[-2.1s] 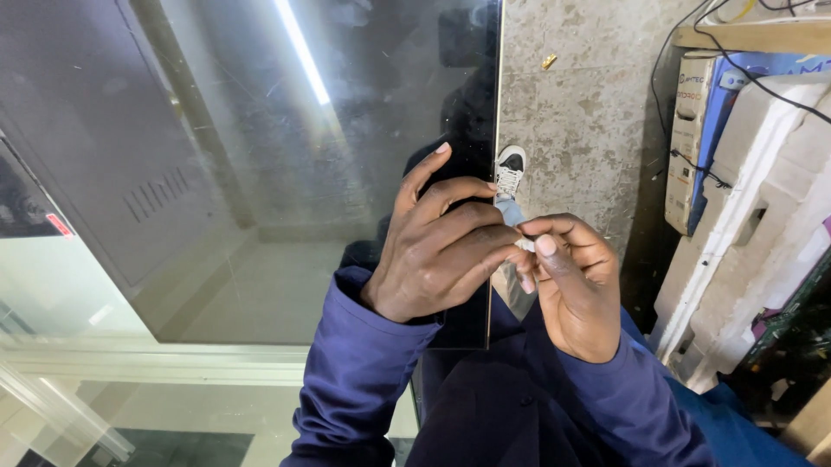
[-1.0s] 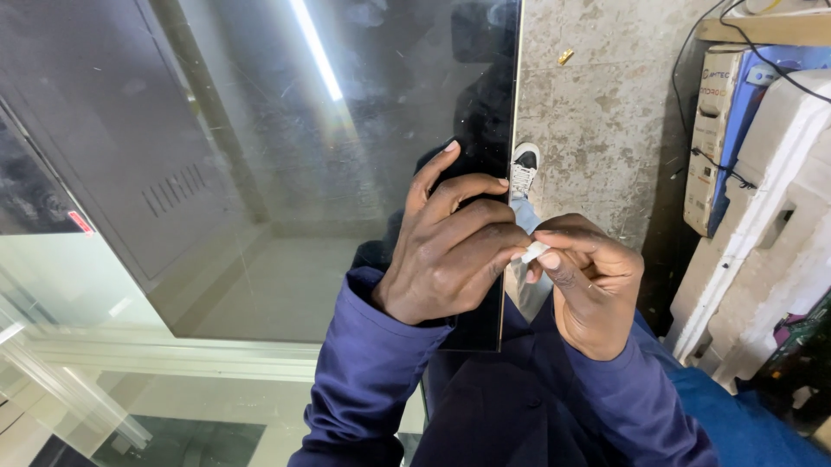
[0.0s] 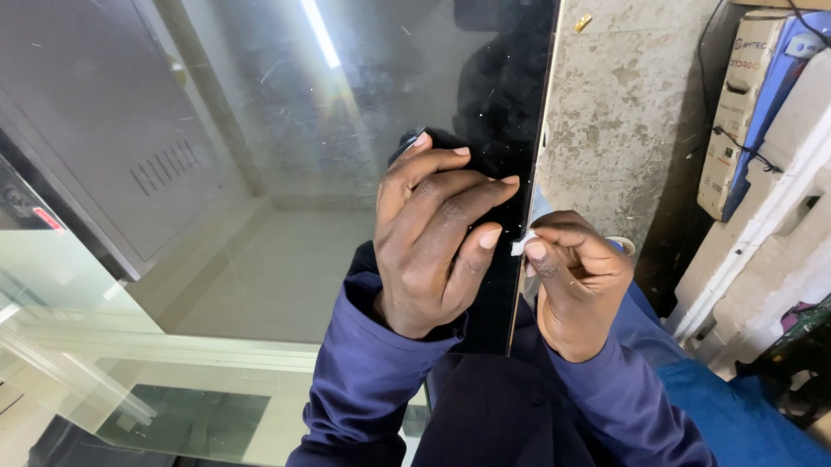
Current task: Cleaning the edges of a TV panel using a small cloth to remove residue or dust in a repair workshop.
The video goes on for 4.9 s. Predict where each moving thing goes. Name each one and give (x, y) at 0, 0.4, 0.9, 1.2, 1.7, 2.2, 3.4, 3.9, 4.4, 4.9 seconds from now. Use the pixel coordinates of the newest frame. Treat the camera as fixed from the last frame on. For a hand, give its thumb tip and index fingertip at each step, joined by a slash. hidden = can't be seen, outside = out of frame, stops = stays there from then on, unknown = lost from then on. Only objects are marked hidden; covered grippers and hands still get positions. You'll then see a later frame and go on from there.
small white cloth: (522, 244) (524, 248) (517, 251) (516, 251) (521, 221) (520, 225) (524, 224) (526, 185) (521, 206) (534, 196)
left hand: (489, 230)/(510, 185) (489, 228)/(510, 184) (488, 225)/(509, 181) (490, 220)/(508, 180) (488, 206)/(506, 170) (495, 207)/(507, 167) (502, 199)/(510, 162) stops
right hand: (529, 241)/(530, 238) (524, 248)/(527, 237) (523, 245)/(530, 245) (525, 246)/(527, 250) (528, 215)/(532, 226) (526, 221)/(532, 230) (532, 219)/(539, 227) (534, 179)/(543, 189) (526, 199)/(535, 207) (544, 191)/(546, 191)

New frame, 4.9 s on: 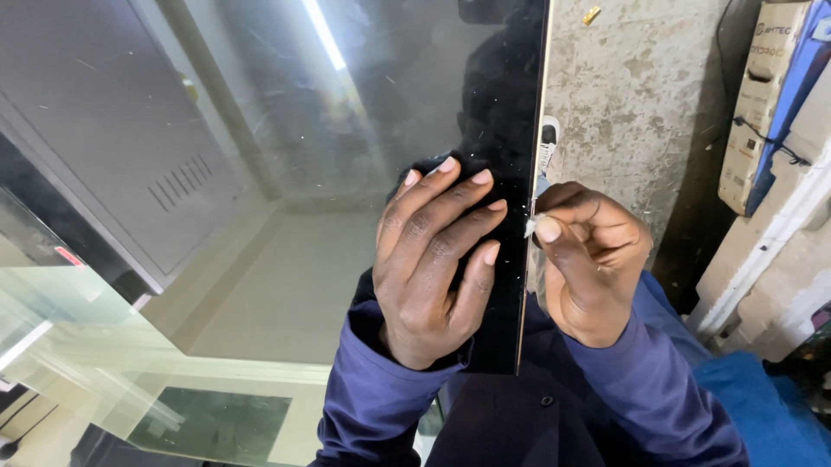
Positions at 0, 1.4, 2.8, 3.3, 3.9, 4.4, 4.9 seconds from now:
right hand: (541, 222)/(544, 222) (532, 249)/(538, 235) (525, 241)/(537, 247) (523, 267)/(534, 276) (526, 263)/(539, 271) (534, 240)/(544, 240) (525, 269)/(538, 275)

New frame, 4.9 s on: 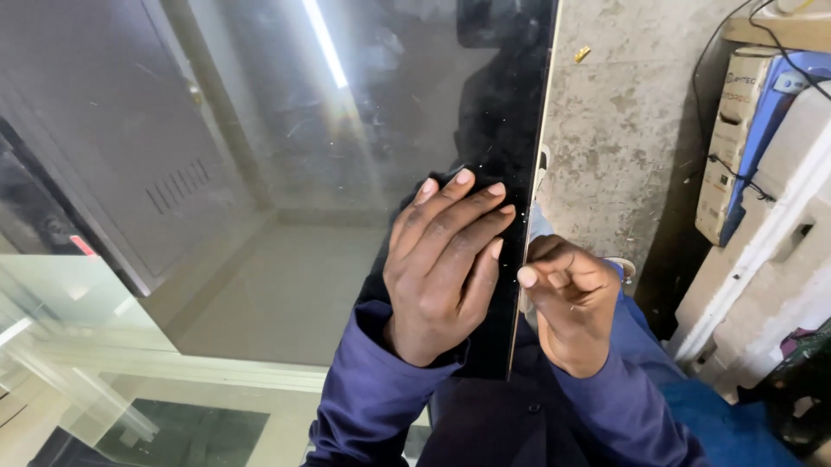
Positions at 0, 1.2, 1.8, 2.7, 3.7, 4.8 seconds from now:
right hand: (519, 273)/(530, 279) (526, 238)/(536, 242) (518, 253)/(530, 265) (525, 259)/(537, 271) (522, 281)/(531, 290) (522, 271)/(528, 279)

